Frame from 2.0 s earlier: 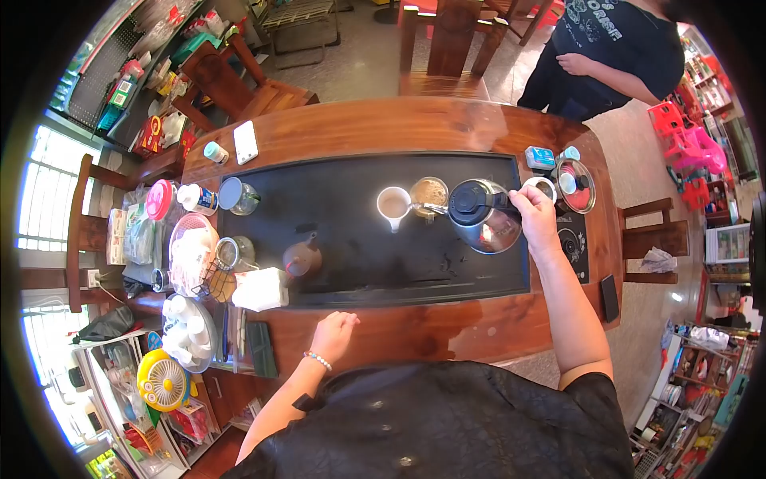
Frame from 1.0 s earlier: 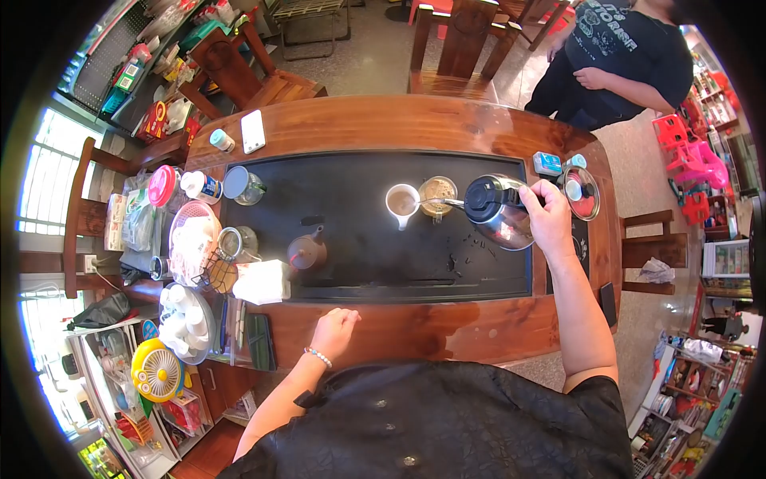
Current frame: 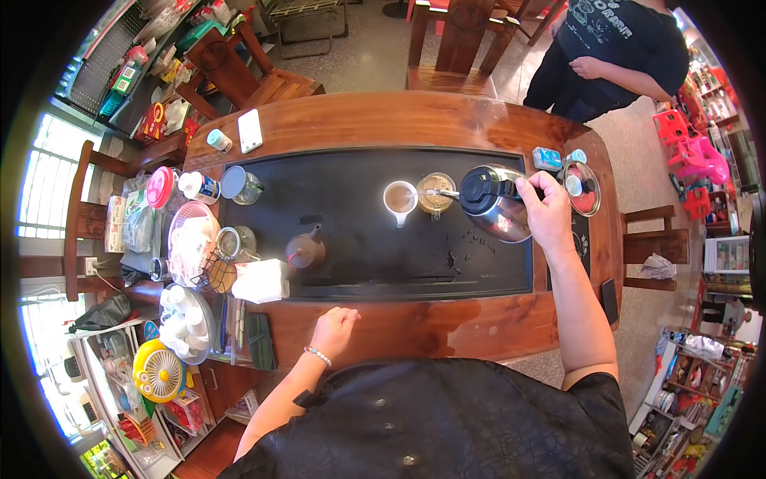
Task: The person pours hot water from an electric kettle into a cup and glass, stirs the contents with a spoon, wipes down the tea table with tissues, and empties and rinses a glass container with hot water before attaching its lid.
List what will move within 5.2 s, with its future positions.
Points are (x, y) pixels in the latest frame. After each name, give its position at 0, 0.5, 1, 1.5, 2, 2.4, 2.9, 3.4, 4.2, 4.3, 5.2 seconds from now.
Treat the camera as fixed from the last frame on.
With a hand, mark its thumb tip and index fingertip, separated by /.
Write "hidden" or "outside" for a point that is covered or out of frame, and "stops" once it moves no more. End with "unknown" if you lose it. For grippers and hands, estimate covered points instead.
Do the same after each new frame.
stainless steel electric kettle: (497, 204) (497, 210) (494, 213) (511, 212) (522, 241) (570, 274) (568, 282) (567, 265) stops
long metal spoon: hidden hidden hidden hidden hidden (410, 266) (413, 240) (462, 239) (422, 237) (425, 234) (439, 190)
left hand: (355, 312)/(355, 318) (356, 311)/(357, 317) (355, 310)/(356, 316) (354, 300)/(360, 305) (363, 250)/(368, 257) (398, 247)/(403, 248) (403, 260)/(406, 248) (450, 256)/(448, 256) (421, 235)/(421, 239) (423, 232)/(424, 236) (352, 298)/(351, 296)
right hand: (518, 182)/(525, 189) (518, 187)/(526, 194) (522, 193)/(523, 206) (534, 198)/(535, 209) (558, 239)/(553, 243) (588, 293)/(585, 291) (589, 309)/(579, 304) (466, 256)/(453, 247) (441, 247)/(439, 248) (448, 244)/(443, 245) (447, 200)/(450, 204)

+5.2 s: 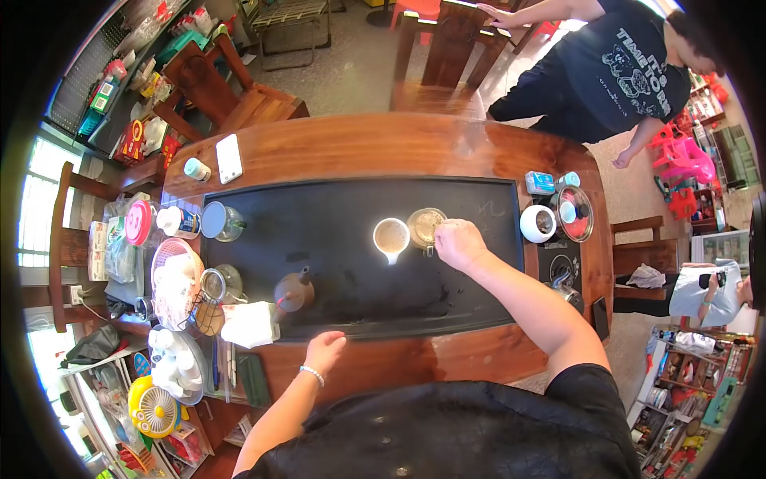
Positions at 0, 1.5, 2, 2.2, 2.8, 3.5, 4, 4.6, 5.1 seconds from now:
right hand: (440, 239)/(444, 242) (440, 222)/(443, 226) (442, 231)/(446, 233) (434, 234)/(437, 238) (440, 220)/(444, 224) (441, 222)/(444, 224) (447, 233)/(450, 235) (452, 236)/(452, 232) (449, 238)/(446, 236)

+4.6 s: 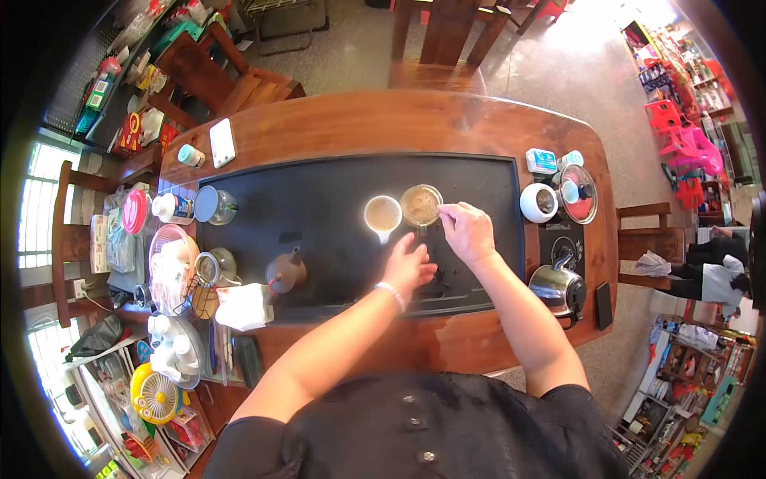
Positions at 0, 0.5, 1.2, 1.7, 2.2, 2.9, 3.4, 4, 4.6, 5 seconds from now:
clear glass mug: (421, 205) (423, 210) (435, 237) (437, 239) (439, 239) (438, 239) stops
long metal spoon: (434, 210) (432, 211) (445, 230) (456, 231) (450, 250) (448, 244) (443, 239) (442, 249) (440, 235) (435, 252)
left hand: (426, 247)/(416, 240) (426, 231)/(429, 235) (427, 256)/(423, 262) (425, 258)/(421, 263) (427, 259)/(422, 263) (423, 259)/(420, 262) (418, 259)/(416, 263) (405, 265)/(401, 259) (412, 262)/(412, 261) (413, 262)/(412, 262)
right hand: (444, 213)/(445, 210) (441, 216)/(438, 214) (453, 229)/(454, 231) (466, 232)/(467, 235) (460, 252)/(461, 255) (458, 249)/(457, 252) (452, 246)/(451, 248) (452, 250)/(452, 253) (451, 237)/(448, 237) (441, 257)/(439, 259)

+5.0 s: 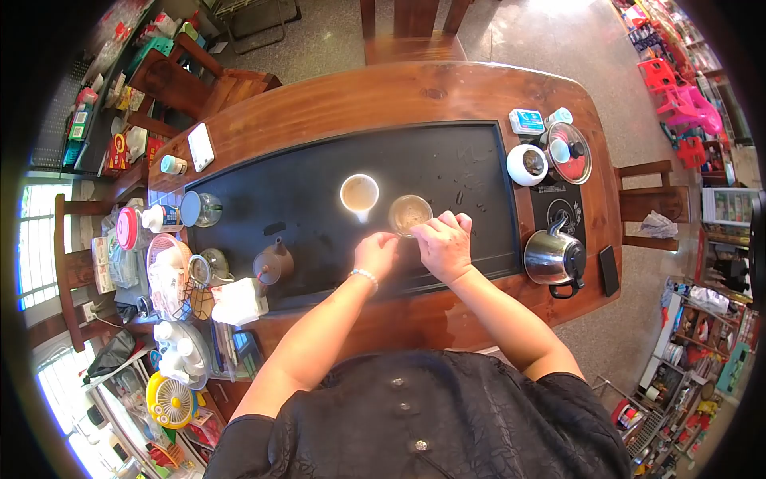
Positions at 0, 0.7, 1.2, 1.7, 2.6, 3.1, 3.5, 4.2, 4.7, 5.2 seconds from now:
long metal spoon: (413, 226) (420, 214) (431, 211) (431, 218) (430, 207) (437, 210) (437, 208) (416, 220) (431, 214) (412, 222)
right hand: (420, 231)/(418, 233) (433, 219)/(432, 221) (442, 214)/(440, 214) (443, 221)/(441, 221) (440, 209)/(439, 210) (447, 210)/(446, 212) (447, 206)/(446, 209) (427, 226)/(422, 225) (440, 215)/(443, 216) (416, 229)/(418, 232)

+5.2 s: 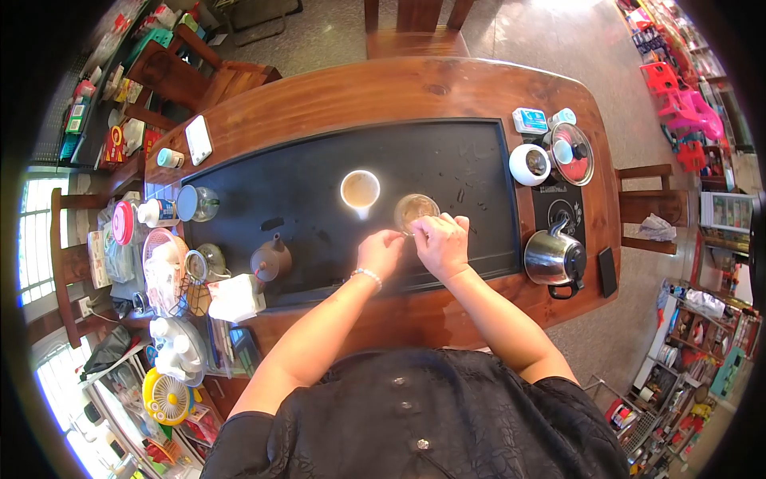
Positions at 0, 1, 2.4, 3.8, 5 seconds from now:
clear glass mug: (416, 213) (422, 215) hidden (427, 214) (443, 193)
long metal spoon: (414, 220) (438, 206) (444, 212) (442, 212) (477, 200)
left hand: (400, 240)/(400, 238) (415, 234)/(410, 233) unknown
right hand: (418, 227)/(419, 231) (447, 206)/(446, 208) (456, 222)/(459, 225) (452, 215)/(455, 221) (497, 217)/(495, 214)

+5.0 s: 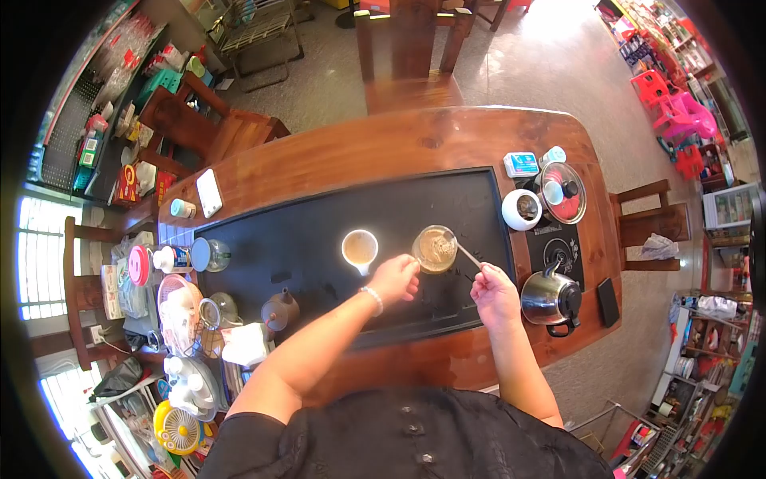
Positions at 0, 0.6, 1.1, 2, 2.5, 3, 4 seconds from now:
clear glass mug: (434, 249) (381, 151) (371, 149) stops
white ceramic cup: (359, 248) (359, 248) (359, 248) (358, 246) (357, 254) (352, 267) (348, 272)
long metal spoon: (467, 254) (434, 269) (364, 237) (360, 257) (359, 263) (347, 267) (357, 268)
left hand: (418, 264)/(418, 270) (366, 165)/(367, 174) (359, 163)/(359, 168) (370, 272)/(368, 271) (367, 278)/(369, 276) (354, 287)/(357, 294) (345, 290)/(341, 286)
right hand: (486, 268)/(485, 266) (458, 280)/(455, 278) (375, 238)/(374, 240) (370, 259)/(372, 263) (369, 265)/(373, 270) (354, 268)/(358, 271) (365, 268)/(368, 272)

